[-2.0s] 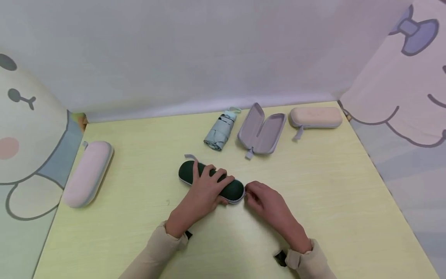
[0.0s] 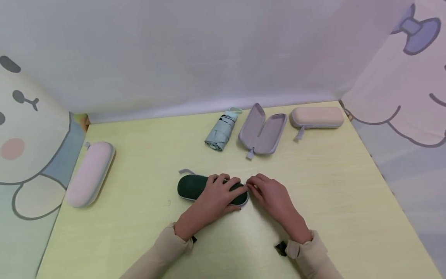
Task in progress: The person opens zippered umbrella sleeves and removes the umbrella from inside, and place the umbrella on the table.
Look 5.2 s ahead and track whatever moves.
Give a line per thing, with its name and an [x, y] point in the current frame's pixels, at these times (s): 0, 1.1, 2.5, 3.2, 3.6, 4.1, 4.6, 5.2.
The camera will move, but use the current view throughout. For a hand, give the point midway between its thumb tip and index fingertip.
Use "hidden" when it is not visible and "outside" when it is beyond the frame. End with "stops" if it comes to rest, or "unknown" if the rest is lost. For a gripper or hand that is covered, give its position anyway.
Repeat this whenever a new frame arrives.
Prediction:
dark green zippered umbrella case: [213, 191] [213, 194] [215, 201] [215, 201] [217, 200] stops
left hand: [245, 201] [243, 212] [204, 179] [205, 179] [207, 180] stops
right hand: [248, 189] [244, 191] [241, 208] [233, 199] [229, 194] [222, 187] [218, 183] [220, 181]

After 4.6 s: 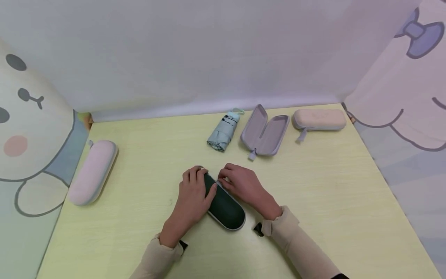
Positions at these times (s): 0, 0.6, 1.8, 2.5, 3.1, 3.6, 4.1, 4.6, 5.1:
dark green folded umbrella: hidden hidden [211, 205] [213, 200] [209, 199] [208, 198] [206, 191] [191, 160] [187, 135]
left hand: [211, 180] [211, 179] [204, 175] [214, 196] [212, 196] [212, 195] [209, 187] [191, 154] [188, 127]
right hand: [220, 183] [221, 182] [223, 198] [235, 195] [234, 197] [231, 198] [231, 196] [232, 198] [231, 201]

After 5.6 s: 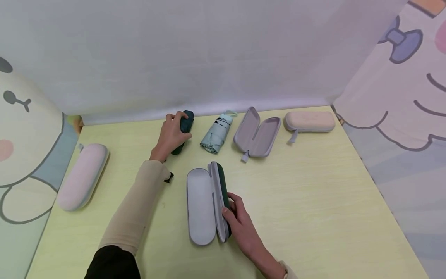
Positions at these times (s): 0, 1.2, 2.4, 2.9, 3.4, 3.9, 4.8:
dark green zippered umbrella case: [209, 205] [205, 200] [184, 164] [174, 151] [161, 140] [151, 136] [151, 135]
lilac-pink oval zippered umbrella case: [84, 177] [84, 177] [85, 176] [88, 183] [101, 195] [115, 206] [149, 207]
left hand: [186, 124] [150, 137] [80, 174] [81, 184] [93, 200] [107, 213] [144, 215]
right hand: [223, 202] [219, 199] [198, 160] [186, 147] [172, 137] [158, 133] [159, 129]

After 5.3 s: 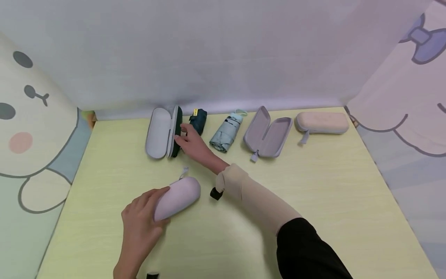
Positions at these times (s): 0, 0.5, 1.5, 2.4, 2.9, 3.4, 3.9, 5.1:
lilac-pink oval zippered umbrella case: [170, 201] [181, 198] [207, 196] [215, 199] [214, 199] [214, 198] stops
left hand: [164, 208] [176, 203] [205, 201] [212, 203] [212, 203] [213, 201] stops
right hand: [177, 129] [196, 147] [227, 178] [234, 185] [239, 186] [240, 184] [245, 184] [250, 189]

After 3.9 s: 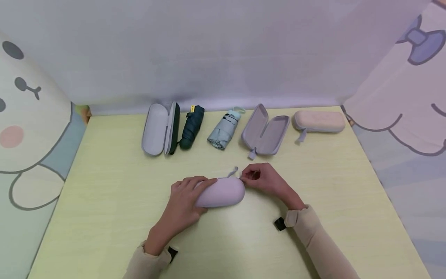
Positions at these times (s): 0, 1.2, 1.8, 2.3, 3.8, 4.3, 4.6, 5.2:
right hand: [243, 182] [248, 186] [250, 189] [251, 192] [245, 187] [249, 187] stops

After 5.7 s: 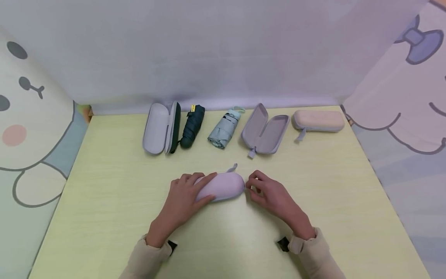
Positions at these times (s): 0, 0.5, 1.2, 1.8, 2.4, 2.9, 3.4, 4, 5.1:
lilac-pink oval zippered umbrella case: [212, 188] [213, 187] [216, 185] [217, 184] [217, 183] [218, 183] [219, 183] [220, 183] [223, 183]
left hand: [215, 188] [217, 187] [219, 185] [220, 184] [221, 183] [221, 182] [222, 182] [223, 181] [225, 180]
right hand: [249, 194] [247, 199] [247, 198] [245, 199] [243, 199] [243, 198] [242, 199] [238, 200] [233, 201]

